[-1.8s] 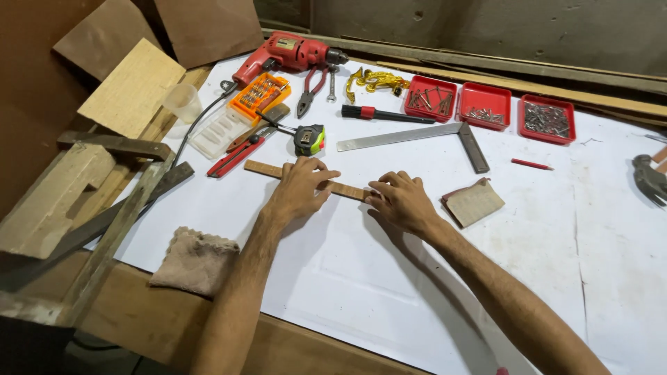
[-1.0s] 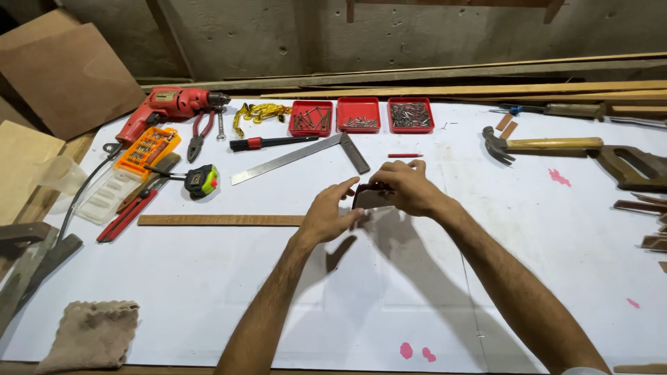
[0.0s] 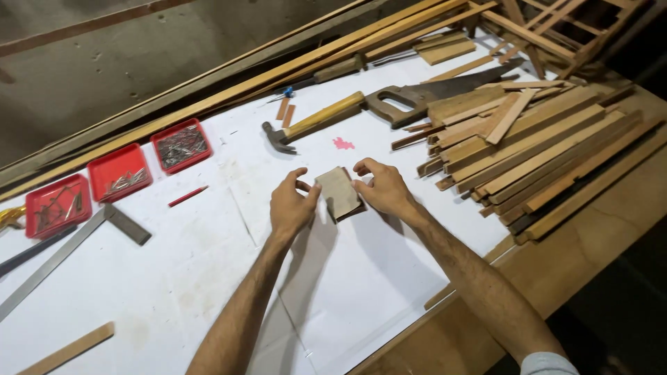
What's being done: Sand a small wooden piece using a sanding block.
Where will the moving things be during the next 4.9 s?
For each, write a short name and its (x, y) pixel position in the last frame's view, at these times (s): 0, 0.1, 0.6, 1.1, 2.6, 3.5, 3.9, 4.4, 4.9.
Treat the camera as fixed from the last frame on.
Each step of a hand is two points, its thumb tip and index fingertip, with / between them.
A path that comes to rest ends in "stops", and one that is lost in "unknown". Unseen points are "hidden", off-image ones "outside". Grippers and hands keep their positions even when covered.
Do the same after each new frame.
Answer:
thin brown wooden strip: (518, 127) (518, 127) (518, 127) (518, 127) (518, 127) (512, 129) (506, 132) (503, 140) (451, 152)
left hand: (319, 187)/(307, 172) (333, 181)/(326, 169) (447, 172)/(448, 157) (459, 166)/(459, 158) (464, 154)/(461, 143) (473, 151)/(463, 157) (468, 148)/(463, 159) (461, 151)/(456, 164) (364, 148)/(361, 155)
right hand: (353, 182)/(357, 170) (368, 177)/(372, 166) (466, 152)/(471, 152) (469, 150)/(476, 152) (499, 150)/(497, 146) (492, 152)/(495, 133) (492, 148)/(496, 134) (498, 148)/(498, 132) (435, 156)/(432, 143)

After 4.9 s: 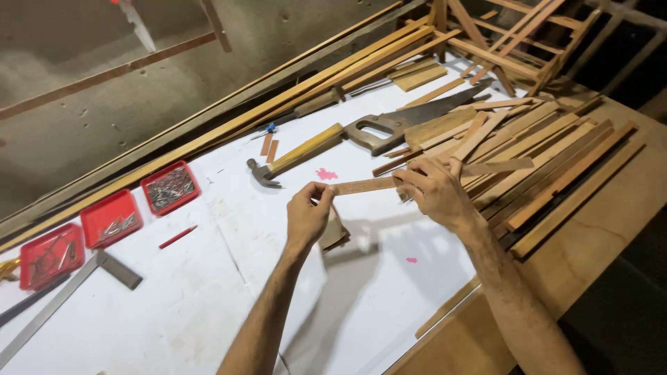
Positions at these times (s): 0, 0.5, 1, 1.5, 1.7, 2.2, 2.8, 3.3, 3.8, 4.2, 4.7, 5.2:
folded sandpaper block: (332, 230) (332, 230) (332, 230) (332, 230) (332, 230) (313, 219) (312, 222) (321, 221) (327, 211) (329, 209) (330, 202) (332, 207)
thin brown wooden strip: (427, 177) (316, 256) (271, 282) (247, 284) (253, 281) (235, 284) (238, 280) (236, 279) (245, 275) (247, 276) (247, 272) (247, 269)
left hand: (332, 188)/(331, 194) (224, 249)/(216, 240) (201, 285)/(191, 280) (229, 281)/(222, 271) (263, 276)/(257, 266) (273, 262)/(270, 258) (281, 243)/(284, 242) (278, 246)/(283, 243) (293, 247)/(300, 226) stops
right hand: (401, 190)/(397, 177) (273, 261)/(275, 250) (229, 289)/(232, 274) (253, 260)/(259, 244) (292, 244)/(301, 219) (308, 242)/(302, 223) (305, 242)/(298, 231) (309, 238)/(304, 227) (315, 226)/(312, 216) (318, 224)/(314, 214) (320, 214)/(315, 207) (322, 225)/(318, 215)

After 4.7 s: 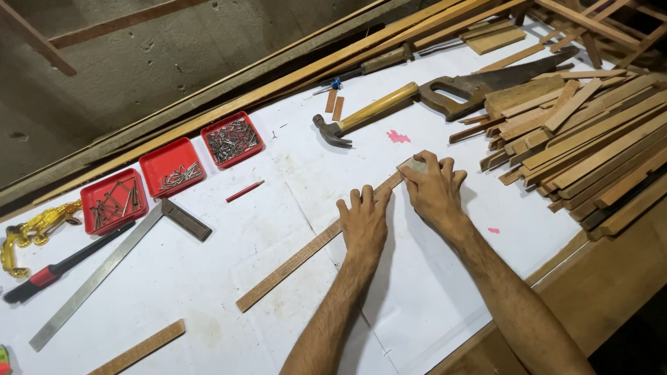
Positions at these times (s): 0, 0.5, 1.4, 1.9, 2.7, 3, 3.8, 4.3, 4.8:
folded sandpaper block: (415, 170) (416, 176) (409, 178) (413, 178) (406, 180) (407, 190) (396, 198) (385, 201) (386, 183)
left hand: (372, 218)/(385, 191) (372, 216)/(385, 191) (371, 219)/(383, 196) (369, 218)/(385, 194) (371, 218)/(390, 188) (373, 213)/(374, 206) stops
right hand: (407, 181)/(401, 174) (409, 193)/(404, 182) (405, 190)/(398, 181) (408, 190)/(400, 182) (401, 199)/(392, 188) (403, 205)/(393, 196) (395, 214)/(384, 203) (382, 218)/(373, 207) (385, 199)/(375, 189)

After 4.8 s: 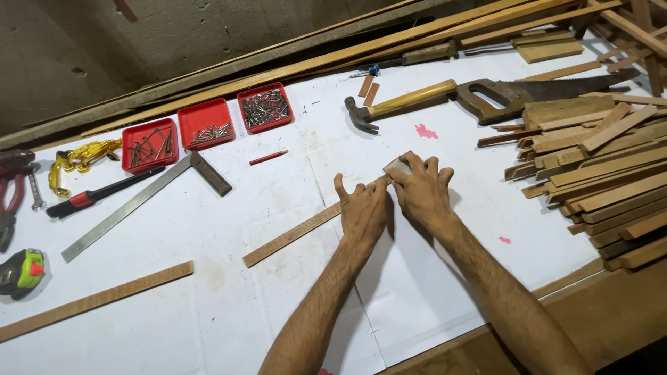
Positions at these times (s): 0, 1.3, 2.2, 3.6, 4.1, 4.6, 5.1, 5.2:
folded sandpaper block: (399, 169) (428, 160) (407, 171) (372, 188) (366, 194) (401, 177) (422, 163) (417, 164)
left hand: (382, 197)/(380, 189) (380, 201)/(384, 186) (381, 200)/(387, 179) (340, 213)/(345, 202) (346, 218)/(345, 206) (368, 212)/(361, 197) (391, 207)/(384, 174) (393, 207)/(387, 172)
right hand: (396, 185)/(388, 174) (423, 174)/(419, 165) (401, 188)/(396, 176) (365, 203)/(361, 192) (358, 209)/(352, 197) (391, 190)/(389, 180) (416, 171)/(411, 163) (409, 178)/(406, 168)

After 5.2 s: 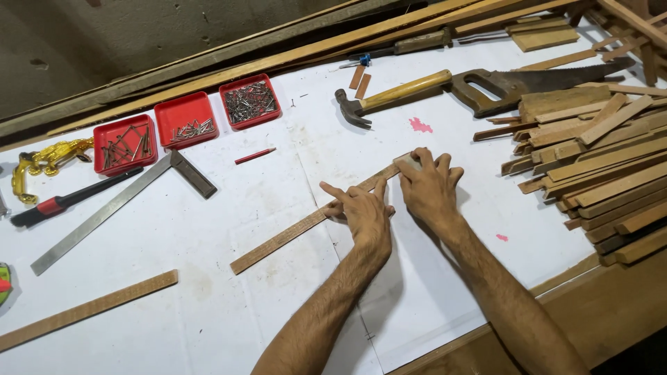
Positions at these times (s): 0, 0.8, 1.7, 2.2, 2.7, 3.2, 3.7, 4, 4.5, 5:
folded sandpaper block: (410, 164) (400, 173) (362, 191) (367, 190) (382, 205) (372, 206) (353, 201) (327, 195) (310, 189) (298, 187)
thin brown wooden strip: (331, 208) (326, 211) (323, 212) (322, 216) (355, 214) (368, 211) (368, 214) (372, 218) (358, 215) (355, 215)
left hand: (385, 209)/(379, 173) (359, 208)/(349, 199) (327, 231)/(334, 213) (324, 236)/(332, 223) (336, 212)/(339, 208) (319, 200)/(317, 200) (303, 202)/(312, 204) (306, 204)/(313, 204) (261, 193)/(265, 188) (254, 194)/(258, 182)
right hand: (401, 178)/(398, 168) (393, 192)/(387, 178) (358, 205)/(351, 195) (361, 205)/(356, 195) (380, 224)/(374, 211) (367, 230)/(361, 223) (350, 224)/(343, 217) (323, 214)/(315, 206) (305, 213)/(299, 203) (297, 212)/(291, 202)

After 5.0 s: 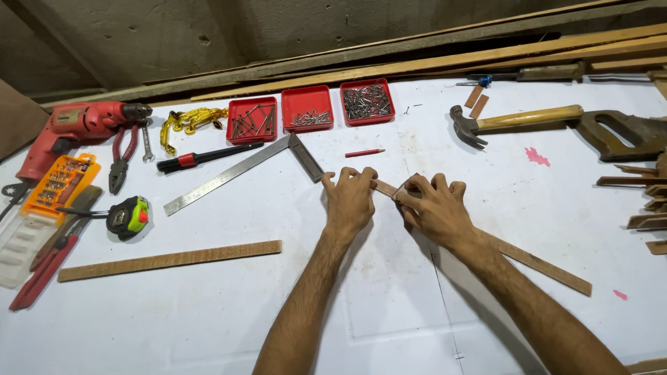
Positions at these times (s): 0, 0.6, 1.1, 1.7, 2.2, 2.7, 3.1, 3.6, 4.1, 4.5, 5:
folded sandpaper block: (410, 190) (394, 169) (396, 178) (411, 177) (404, 171) (403, 173) (391, 169) (401, 170) (405, 174) (392, 170) (396, 168)
thin brown wooden strip: (469, 229) (476, 220) (494, 235) (489, 231) (489, 228) (490, 232) (477, 228) stops
left hand: (368, 186)/(374, 176) (367, 182)/(371, 170) (382, 188)/(373, 179) (387, 179)/(371, 184) (389, 179)/(372, 185) (387, 182)/(374, 188) (382, 184)/(376, 176) (384, 192)/(372, 176) (380, 195)/(374, 176) (378, 196)/(376, 176) (372, 196)/(374, 174)
right hand: (403, 213)/(399, 202) (388, 190)/(378, 176) (395, 197)/(391, 189) (408, 197)/(402, 190) (402, 195)/(397, 187) (398, 193)/(391, 185) (389, 189)/(383, 179) (397, 191)/(392, 184) (401, 192)/(388, 183) (389, 190)/(383, 183) (400, 199)/(385, 183)

